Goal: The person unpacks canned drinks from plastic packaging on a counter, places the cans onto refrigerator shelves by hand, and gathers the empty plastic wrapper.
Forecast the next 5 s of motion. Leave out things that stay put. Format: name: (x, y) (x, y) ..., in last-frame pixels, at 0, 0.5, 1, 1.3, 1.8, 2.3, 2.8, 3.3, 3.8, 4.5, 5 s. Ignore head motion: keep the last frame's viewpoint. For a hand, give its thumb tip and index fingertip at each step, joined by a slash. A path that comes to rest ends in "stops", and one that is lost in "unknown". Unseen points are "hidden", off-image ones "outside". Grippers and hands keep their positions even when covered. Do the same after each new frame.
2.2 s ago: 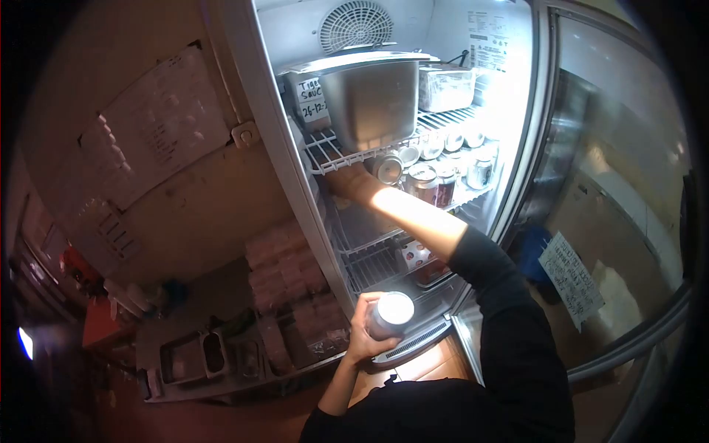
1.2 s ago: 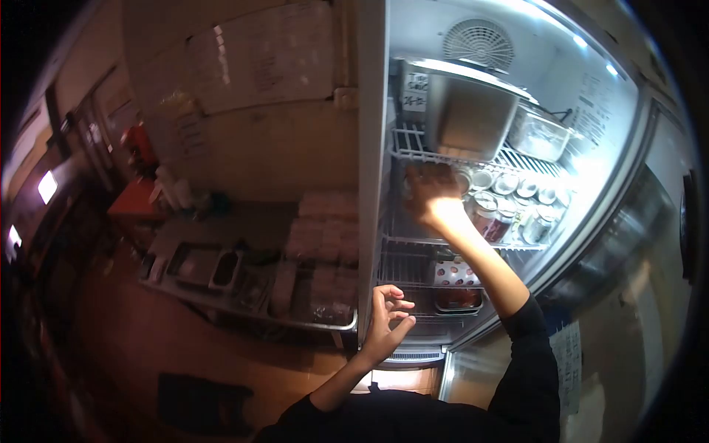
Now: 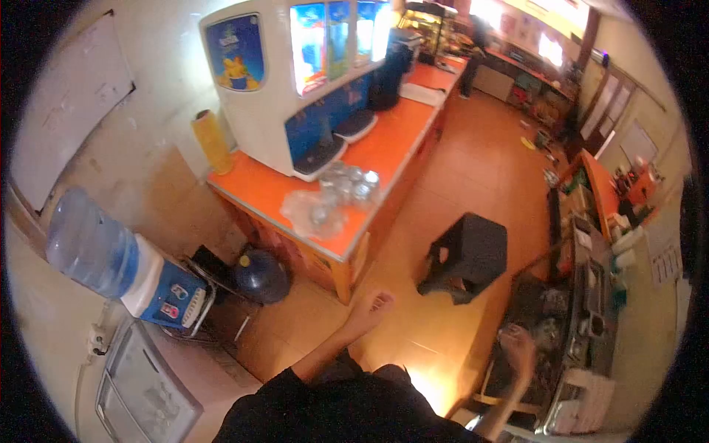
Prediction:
yellow-label drink can: (320, 216) (317, 210) (317, 207) (319, 211) (319, 212) (294, 203) (300, 197) (298, 191) (279, 158) (417, 228) (556, 405)
yellow-label drink can: hidden hidden (332, 198) (331, 196) (327, 193) (323, 191) (319, 188) (322, 157) (320, 189) (484, 351) outside
left hand: (389, 304)/(390, 298) (326, 224)/(306, 198) (324, 218)/(319, 213) (325, 236)/(322, 232) (330, 217)/(321, 202) (299, 205)/(290, 201) (307, 201)/(296, 191) (307, 196)/(300, 186) (274, 158)/(283, 148) (397, 205)/(441, 212) (566, 389)/(571, 406)
right hand: (510, 335)/(513, 329) (330, 207)/(314, 196) (333, 212)/(327, 203) (336, 215)/(334, 205) (329, 204)/(322, 189) (332, 207)/(329, 192) (319, 198)/(326, 176) (316, 165)/(331, 147) (312, 199)/(326, 179) (485, 365)/(502, 356) outside

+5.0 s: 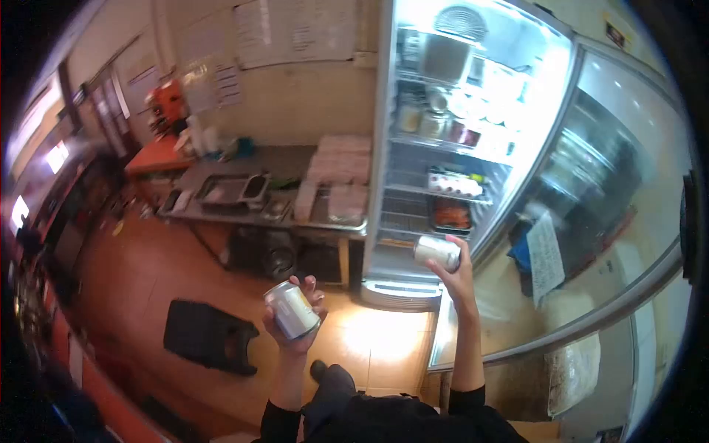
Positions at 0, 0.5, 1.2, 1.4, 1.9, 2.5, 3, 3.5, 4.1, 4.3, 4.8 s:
yellow-label drink can: (291, 310) (377, 194) (402, 126) (410, 109) (415, 103) (419, 93) (414, 98) (414, 98) (411, 97) (411, 97) hidden
yellow-label drink can: (436, 253) (418, 116) (411, 116) (411, 117) (412, 119) (412, 121) (412, 121) (412, 121) (412, 121) (412, 121) hidden
left hand: (265, 313)/(294, 281) (372, 179)/(388, 180) (411, 125)/(404, 109) (417, 105)/(402, 90) (423, 94)/(409, 89) (426, 88)/(420, 87) (424, 96)/(406, 84) (412, 96)/(406, 93) (413, 107)/(407, 100) (411, 111)/(404, 100) (267, 340)/(258, 333)
right hand: (428, 262)/(446, 239) (417, 124)/(422, 97) (413, 124)/(414, 98) (425, 120)/(431, 96) (426, 117)/(434, 100) (427, 103)/(434, 97) (445, 109)/(454, 98) (443, 106)/(450, 96) (457, 123)/(458, 115) (454, 126)/(454, 122) (238, 315)/(234, 312)

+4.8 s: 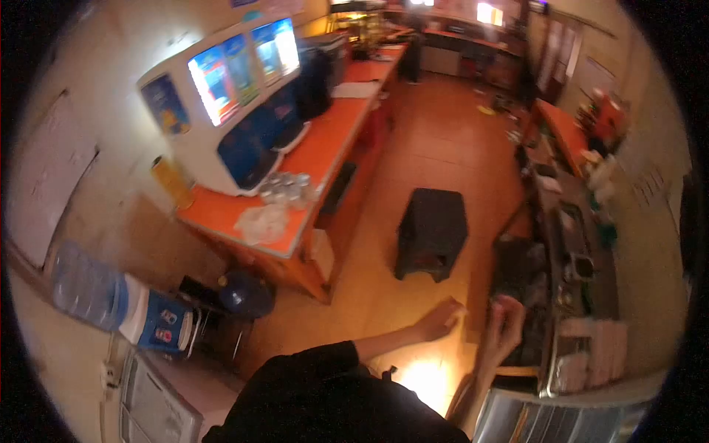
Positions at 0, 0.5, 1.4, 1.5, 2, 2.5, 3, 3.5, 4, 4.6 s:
clear plastic six-pack wrapper: (286, 189) (286, 189) (286, 180) (281, 180) (258, 211) (255, 205) (249, 196) (249, 196) (251, 198) (242, 191)
silver drink can: hidden (299, 178) (303, 175) (300, 174) (279, 206) (277, 201) (273, 196) stops
silver drink can: hidden (270, 176) (274, 168) (270, 171) (247, 207) (247, 203) stops
silver drink can: hidden (284, 176) (288, 171) (284, 172) (262, 205) (261, 201) (256, 197) stops
silver drink can: hidden (260, 185) (264, 177) (259, 179) hidden hidden hidden (240, 214) stops
silver drink can: hidden (278, 191) (282, 185) (278, 187) (257, 221) (256, 217) (253, 211) stops
silver drink can: hidden (293, 193) (296, 187) (293, 189) (272, 222) (270, 218) (268, 214) stops
left hand: (457, 318)/(464, 309) (255, 229)/(258, 225) (272, 177)/(276, 187) (271, 184)/(269, 194) (256, 219)/(253, 218) (257, 214)/(250, 210) (250, 207)/(245, 207) (243, 207)/(244, 199) (244, 208)/(243, 210) (238, 206)/(237, 204)
right hand: (501, 307)/(503, 300) (303, 202)/(310, 198) (294, 173)/(303, 178) (286, 168)/(296, 173) (262, 209)/(283, 198) (261, 209)/(288, 195) (266, 206)/(285, 193) (275, 202)/(282, 199) (285, 195)/(286, 197) (278, 193)/(287, 186)

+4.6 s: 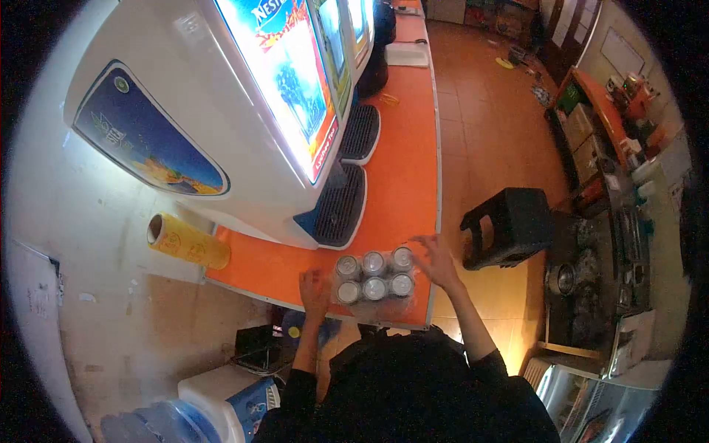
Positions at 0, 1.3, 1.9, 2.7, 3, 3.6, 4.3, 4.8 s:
silver drink can: (401, 259) (430, 245) (433, 248) (561, 386) outside hidden hidden hidden
silver drink can: (348, 267) (368, 258) (357, 272) (491, 319) (571, 395) (593, 441) (629, 403) (630, 407)
left hand: (335, 278)/(327, 271) (385, 262)/(365, 249) (353, 248)/(355, 255) (490, 330)/(497, 306) (570, 404)/(578, 384) (602, 440)/(597, 438) (636, 399)/(630, 404) (630, 409)/(632, 404)
right hand: (410, 258)/(415, 241) (441, 275)/(445, 217) (444, 281)/(450, 216) (559, 406)/(575, 375) outside unknown

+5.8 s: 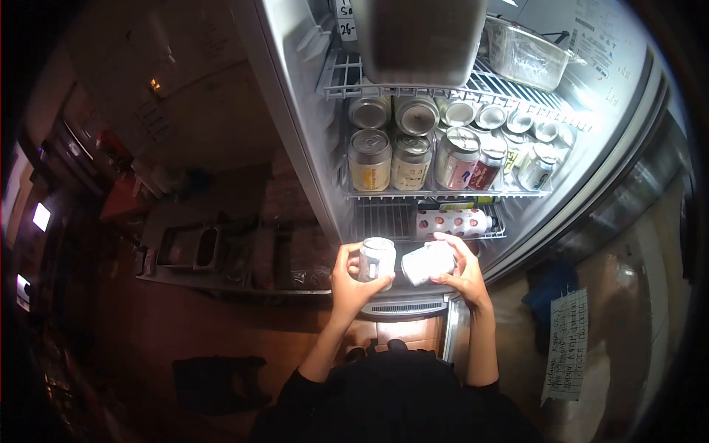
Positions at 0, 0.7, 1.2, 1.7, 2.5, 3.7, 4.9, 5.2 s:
silver drink can: (429, 262) (430, 259) (416, 245) (415, 228) (397, 213) hidden hidden hidden
silver drink can: (377, 261) (376, 254) (384, 210) hidden hidden hidden hidden hidden
left hand: (390, 277)/(365, 249) (392, 265)/(363, 239) (393, 225)/(367, 190) (402, 210)/(387, 183) (377, 184)/(368, 180) outside outside outside
right hand: (432, 280)/(438, 236) (431, 277)/(438, 237) (413, 263)/(425, 225) (400, 246)/(417, 212) (386, 218)/(401, 187) outside outside outside

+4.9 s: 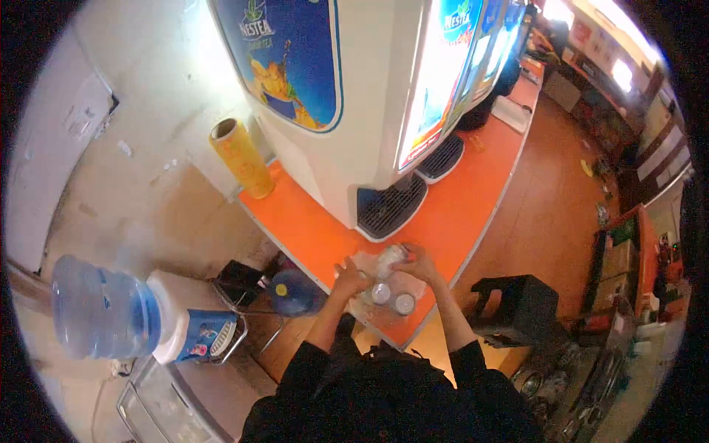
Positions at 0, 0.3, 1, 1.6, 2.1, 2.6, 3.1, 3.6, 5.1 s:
clear plastic six-pack wrapper: (383, 286) (387, 287) (385, 285) (384, 291) (395, 292) (395, 288) (391, 291) (389, 299) (388, 292)
silver drink can: (391, 260) (423, 246) stops
silver drink can: hidden hidden (357, 282) (414, 252) (440, 268) stops
silver drink can: (380, 293) (380, 293) (380, 293) (380, 293) (387, 286) (385, 286) (381, 283) (383, 290) (366, 272)
left hand: (376, 279)/(347, 257) (370, 291)/(349, 269) (349, 284)/(343, 275) (351, 294)/(347, 277) (389, 300)/(382, 274) (388, 301)/(388, 274) (380, 297)/(379, 271) (382, 302)/(388, 281) (359, 253)/(356, 251)
right hand: (390, 268)/(397, 245) (419, 254)/(432, 233) (356, 292)/(360, 270) (404, 255)/(421, 243) (431, 267)/(454, 262) (396, 293)/(401, 286) (398, 290)/(408, 275) (403, 294)/(402, 275) (395, 308)/(417, 277)

